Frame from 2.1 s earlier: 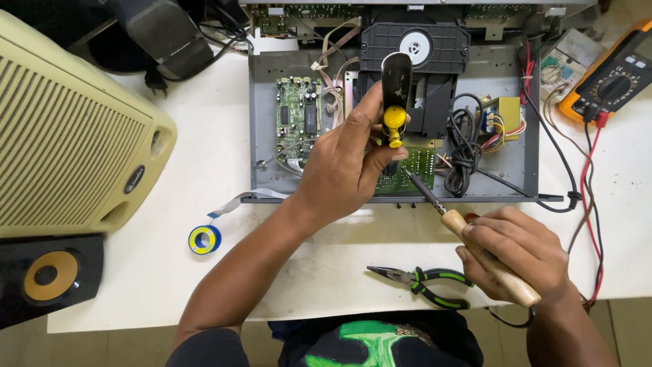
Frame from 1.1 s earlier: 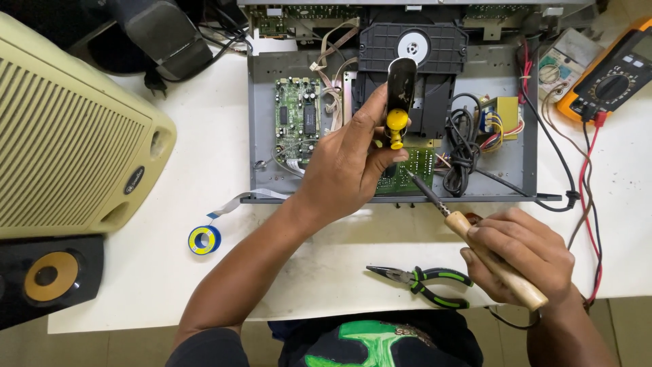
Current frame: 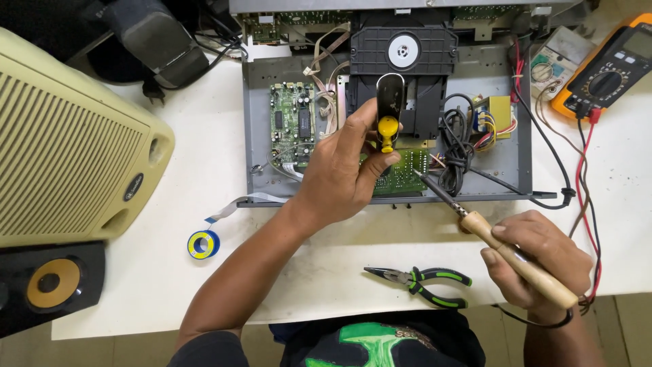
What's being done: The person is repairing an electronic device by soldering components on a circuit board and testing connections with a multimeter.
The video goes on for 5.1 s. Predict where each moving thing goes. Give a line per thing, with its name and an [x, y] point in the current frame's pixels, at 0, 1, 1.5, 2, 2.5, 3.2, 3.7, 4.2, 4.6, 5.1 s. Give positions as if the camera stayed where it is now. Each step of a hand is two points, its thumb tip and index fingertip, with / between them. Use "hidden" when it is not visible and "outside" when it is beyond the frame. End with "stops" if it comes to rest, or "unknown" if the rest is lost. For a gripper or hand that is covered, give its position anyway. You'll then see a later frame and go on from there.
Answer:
black and yellow desoldering pump: [388, 131] [387, 138] [394, 143] [398, 145] [399, 147] [398, 146] [397, 145] [398, 146] [398, 147] [403, 150]
soldering iron with wooden handle: [493, 239] [512, 240] [505, 240] [487, 229] [488, 230] [489, 231] [487, 230] [488, 231] [490, 233] [505, 238]
left hand: [396, 154]/[380, 103] [399, 159]/[391, 124] [405, 162]/[397, 131] [408, 164]/[401, 132] [410, 167]/[403, 133] [410, 166]/[402, 133] [410, 165]/[402, 133] [409, 166]/[402, 132] [410, 167]/[403, 132] [413, 169]/[407, 135]
right hand: [486, 247]/[497, 231] [509, 252]/[524, 234] [503, 251]/[516, 234] [482, 240]/[494, 225] [484, 240]/[495, 225] [486, 241]/[496, 227] [484, 241]/[495, 226] [484, 242]/[495, 228] [487, 244]/[499, 230] [501, 247]/[512, 231]

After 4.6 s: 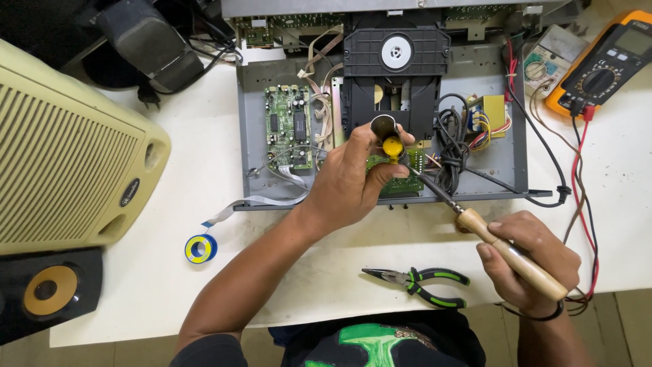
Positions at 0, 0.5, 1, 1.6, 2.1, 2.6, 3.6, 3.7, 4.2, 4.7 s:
black and yellow desoldering pump: [392, 148] [397, 151] [374, 163] [91, 239] [106, 261] [176, 185] [168, 165] [170, 164] [181, 175] [182, 173]
soldering iron with wooden handle: [486, 232] [501, 237] [503, 236] [483, 231] [497, 241] hidden hidden hidden [616, 138] [623, 155]
green rectangular circuit board: [382, 180] [382, 180] [382, 180] [382, 180] [382, 180] [382, 180] [382, 180] [382, 180] [382, 180] [364, 171]
left hand: [404, 168]/[396, 133] [408, 170]/[400, 136] [395, 185]/[385, 144] [33, 313]/[33, 218] [25, 365]/[41, 240] [188, 170]/[170, 154] [178, 161]/[158, 149] [187, 165]/[164, 148] [187, 176]/[167, 153] [323, 177]/[323, 145]
right hand: [483, 243]/[495, 229] [497, 246]/[508, 230] [498, 246]/[511, 231] [478, 241]/[491, 226] [500, 254]/[510, 233] [639, 229]/[630, 227] [593, 187]/[588, 180] [595, 187]/[589, 179] [623, 206]/[615, 196] [626, 215]/[618, 204]

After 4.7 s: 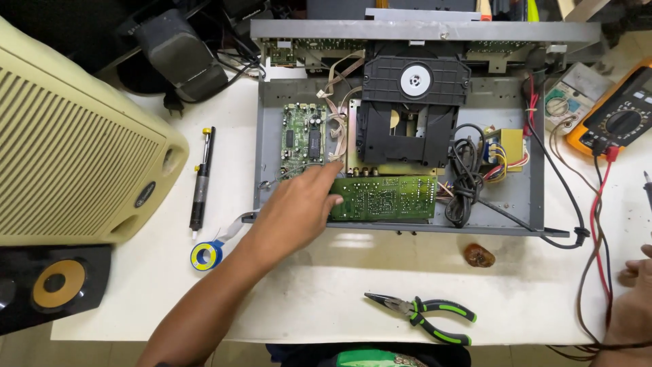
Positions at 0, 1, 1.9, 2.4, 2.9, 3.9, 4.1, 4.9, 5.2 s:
soldering iron with wooden handle: [650, 198] outside outside stops
left hand: [337, 196]/[340, 164] [342, 167]/[343, 159] [337, 167]/[348, 157] [338, 170]/[349, 159] [338, 171]/[349, 157] stops
right hand: [651, 261]/[643, 249] [648, 262]/[639, 248] outside [651, 259]/[640, 249] outside stops

